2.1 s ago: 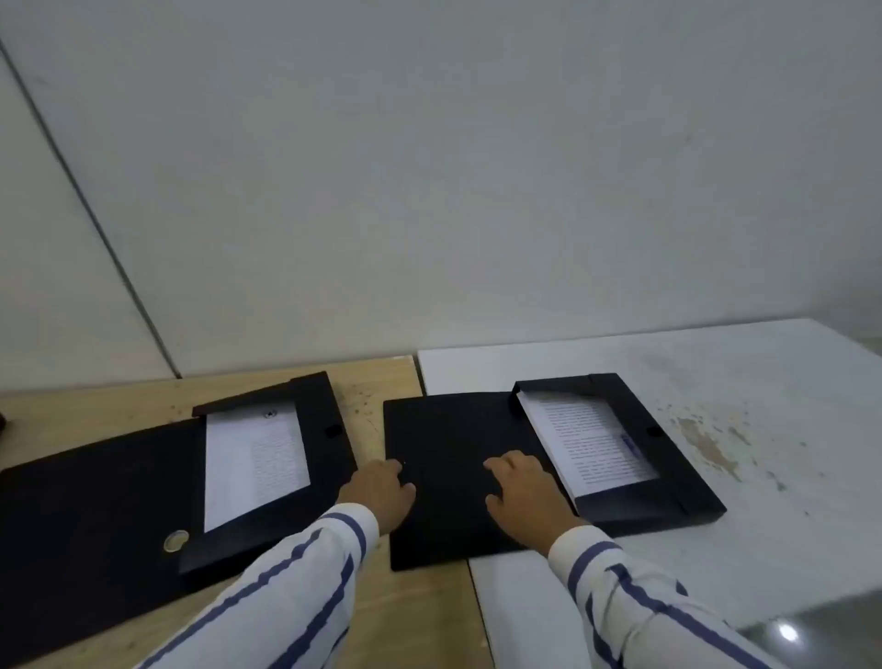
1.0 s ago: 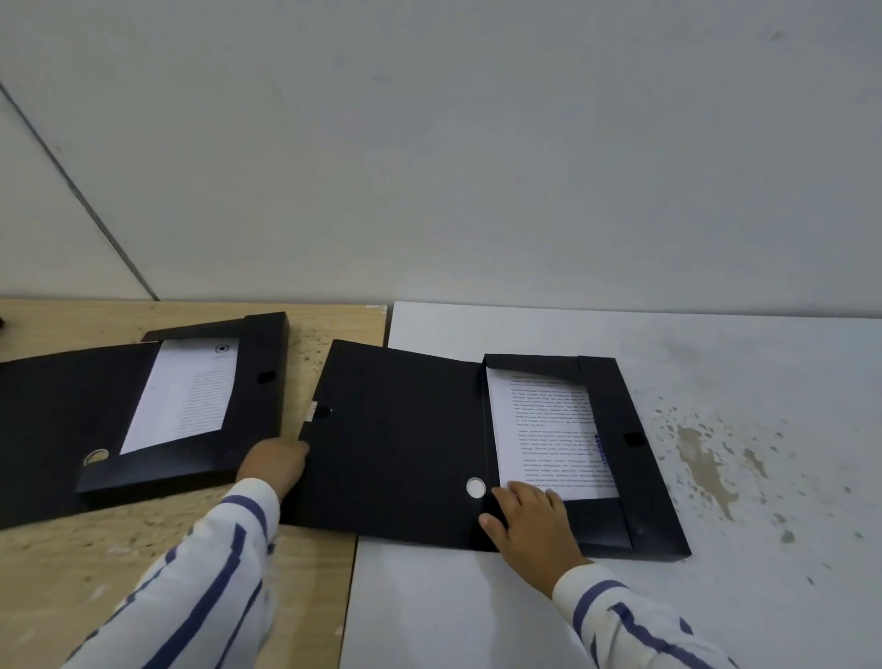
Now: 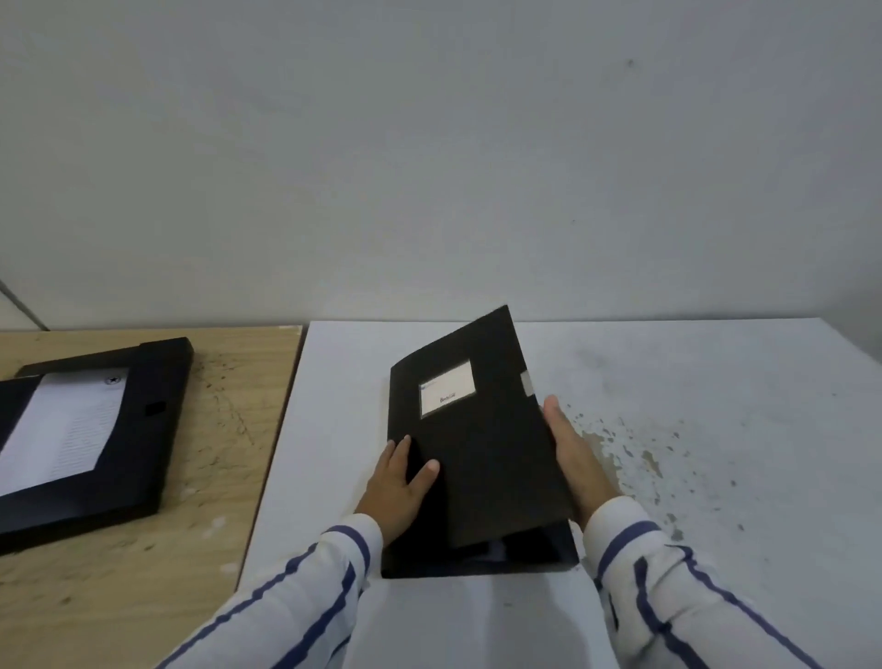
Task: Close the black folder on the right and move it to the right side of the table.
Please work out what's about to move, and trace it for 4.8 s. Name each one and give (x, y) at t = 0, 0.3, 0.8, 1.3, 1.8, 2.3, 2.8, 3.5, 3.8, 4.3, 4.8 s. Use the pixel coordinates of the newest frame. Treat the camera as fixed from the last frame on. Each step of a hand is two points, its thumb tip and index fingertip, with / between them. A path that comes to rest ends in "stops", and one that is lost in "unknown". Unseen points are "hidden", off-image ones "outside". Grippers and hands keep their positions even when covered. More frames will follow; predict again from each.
black box folder: (475, 448) (485, 457) (472, 464) (470, 465) (497, 444) (630, 400) (679, 377) (674, 373) stops
left hand: (436, 459)/(407, 434) (451, 469)/(415, 440) (455, 484)/(415, 445) (434, 484)/(390, 468) (462, 455)/(424, 442) (612, 408)/(571, 400) (673, 381)/(631, 376) (670, 381)/(623, 369) (651, 390)/(613, 373) (532, 431)/(494, 409) (306, 538)/(266, 507)
right hand: (540, 398)/(510, 414) (539, 438)/(548, 398) (518, 469)/(533, 434) (527, 477)/(555, 451) (559, 458)/(566, 440) (696, 408)/(694, 396) (743, 379)/(739, 368) (731, 374)/(742, 356) (681, 391)/(676, 369) (559, 427)/(552, 400) (348, 528)/(350, 479)

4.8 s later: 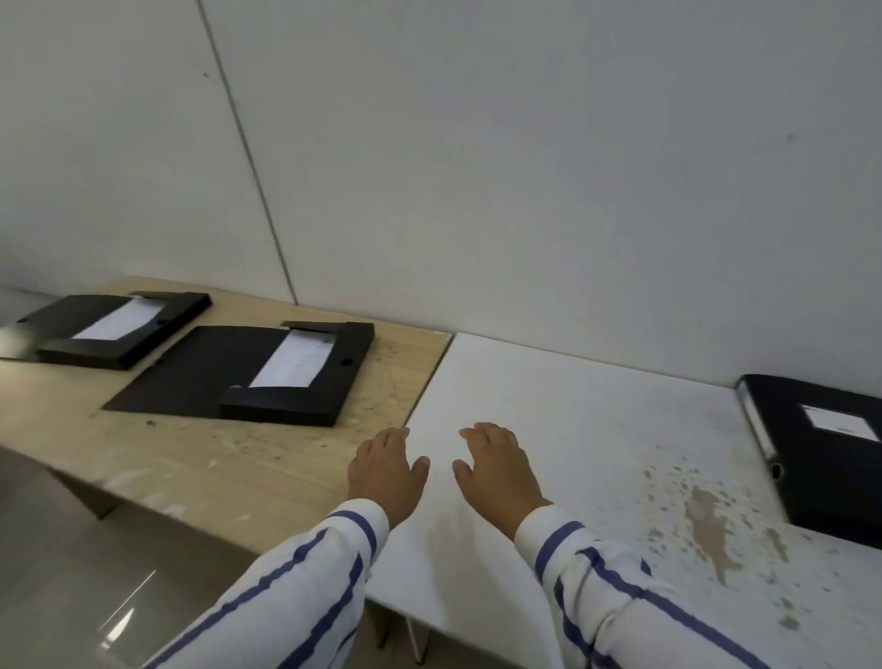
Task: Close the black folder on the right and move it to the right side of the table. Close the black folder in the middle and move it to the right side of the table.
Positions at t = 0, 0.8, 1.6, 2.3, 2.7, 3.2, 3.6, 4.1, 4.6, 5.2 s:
black box folder: (251, 370) (251, 370) (251, 370) (274, 381) (261, 366) (294, 367) (312, 367) (312, 374) (309, 373) (316, 364)
left hand: (425, 452)/(405, 426) (275, 417)/(258, 409) (175, 400)/(163, 398) (124, 383)/(111, 400) (117, 316)/(130, 329) (226, 322)/(237, 327) (271, 357)/(262, 356) (284, 376)/(262, 359) (274, 377)/(257, 368) (279, 372)/(270, 378)
right hand: (454, 455)/(463, 427) (298, 411)/(299, 394) (203, 403)/(210, 389) (206, 410)/(218, 394) (205, 402)/(218, 385) (283, 386)/(297, 371) (325, 346)/(325, 353) (323, 380)/(342, 358) (325, 383)/(354, 368) (326, 390)/(349, 377)

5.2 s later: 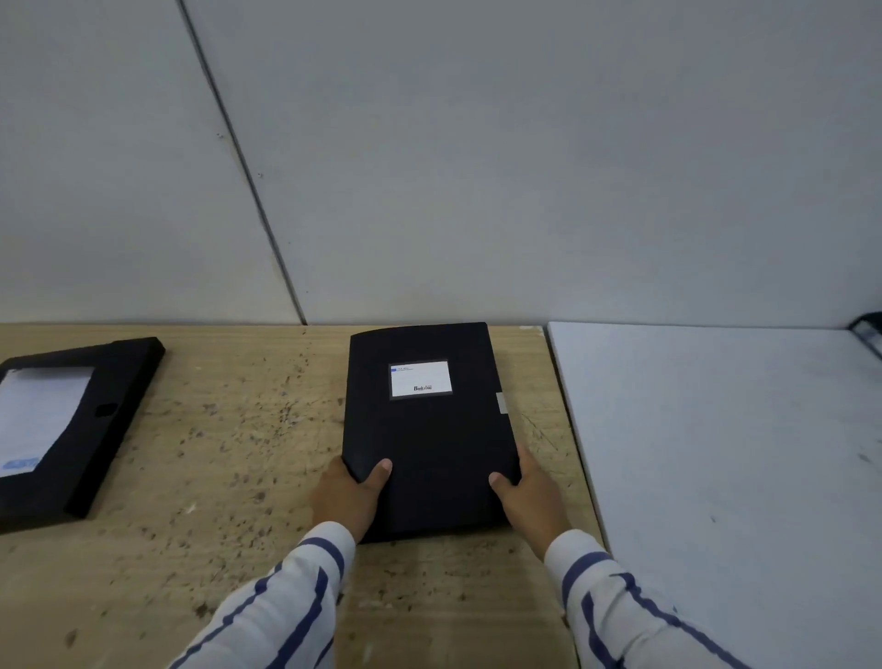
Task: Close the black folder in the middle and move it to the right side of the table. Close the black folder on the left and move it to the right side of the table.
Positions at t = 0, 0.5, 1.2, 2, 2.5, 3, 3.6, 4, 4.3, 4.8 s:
black box folder: (427, 426) (562, 409) (787, 409) (814, 399) (827, 396) (825, 394) (819, 386) (819, 386) (819, 386) hidden
left hand: (387, 458)/(362, 464) (534, 435)/(502, 438) (794, 427)/(742, 432) (830, 410)/(776, 409) (850, 412)/(793, 407) (855, 411)/(796, 406) (831, 403)/(769, 382) (700, 480)/(642, 458) (545, 624)/(481, 589) outside
right hand: (490, 472)/(501, 439) (651, 463)/(652, 439) outside outside outside outside (858, 409)/(835, 379) (742, 480)/(711, 440) (605, 621)/(569, 554) outside/(248, 634)

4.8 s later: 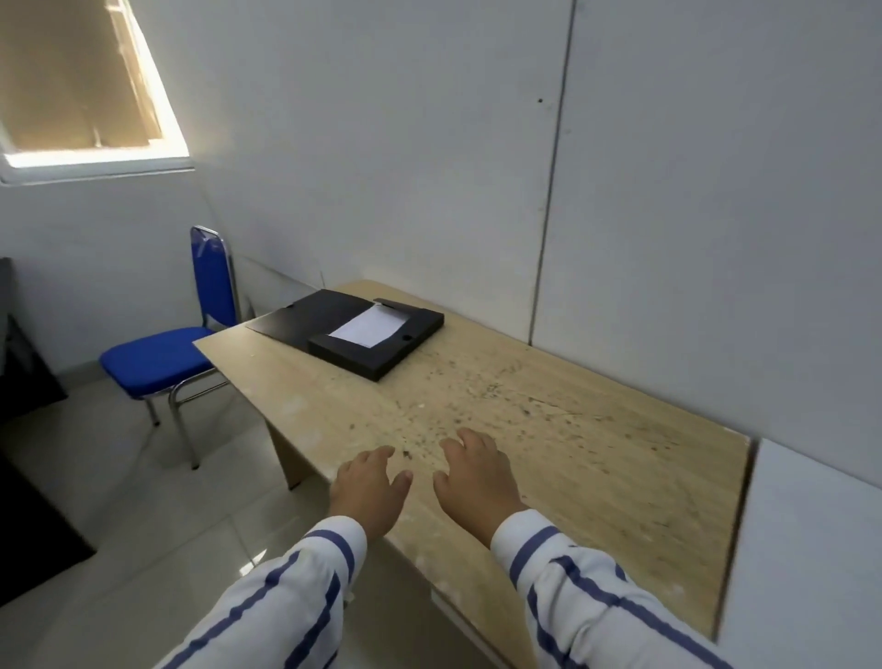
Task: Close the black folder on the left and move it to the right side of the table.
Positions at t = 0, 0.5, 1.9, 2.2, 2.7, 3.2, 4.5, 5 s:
black box folder: (347, 328) (347, 328) (344, 332) (348, 332) (356, 329) (354, 319) (390, 343) (390, 342)
left hand: (410, 466)/(392, 446) (334, 377)/(322, 374) (280, 320)/(257, 324) (277, 309)/(264, 324) (298, 305)/(298, 323) (297, 286)/(305, 285) (373, 344)/(375, 330) (364, 342)/(348, 340)
right hand: (438, 466)/(445, 440) (361, 381)/(365, 369) (313, 347)/(329, 340) (313, 348)/(329, 341) (317, 348)/(330, 340) (324, 348)/(334, 339) (400, 356)/(420, 347) (399, 358)/(409, 361)

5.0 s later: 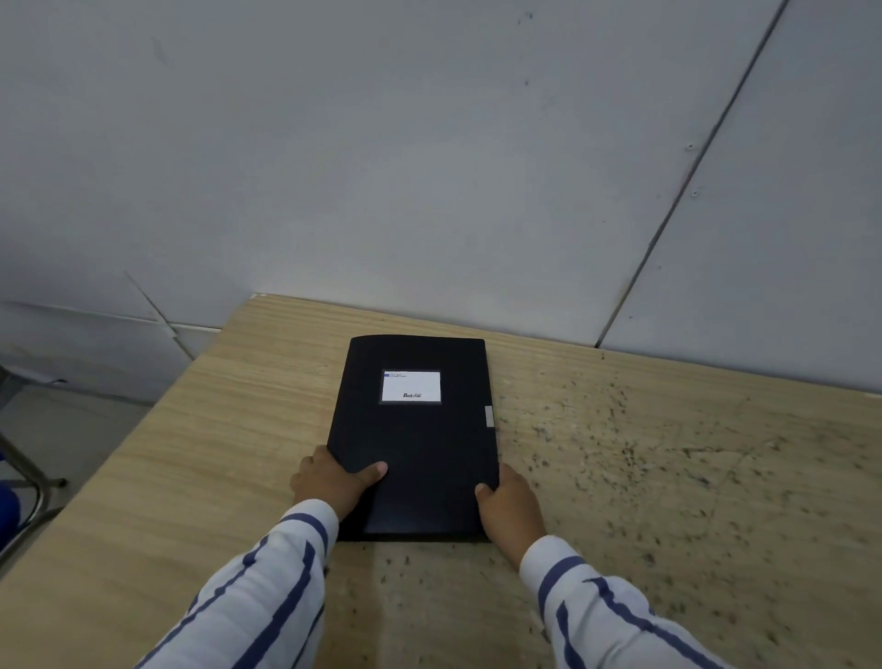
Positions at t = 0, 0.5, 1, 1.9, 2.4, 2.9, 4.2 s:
black box folder: (415, 432) (465, 428) (661, 458) outside outside outside outside
left hand: (384, 464)/(333, 459) (425, 459)/(391, 445) (617, 486)/(568, 455) outside outside outside outside
right hand: (482, 480)/(487, 466) (541, 491)/(542, 465) (760, 547)/(748, 512) outside outside outside outside

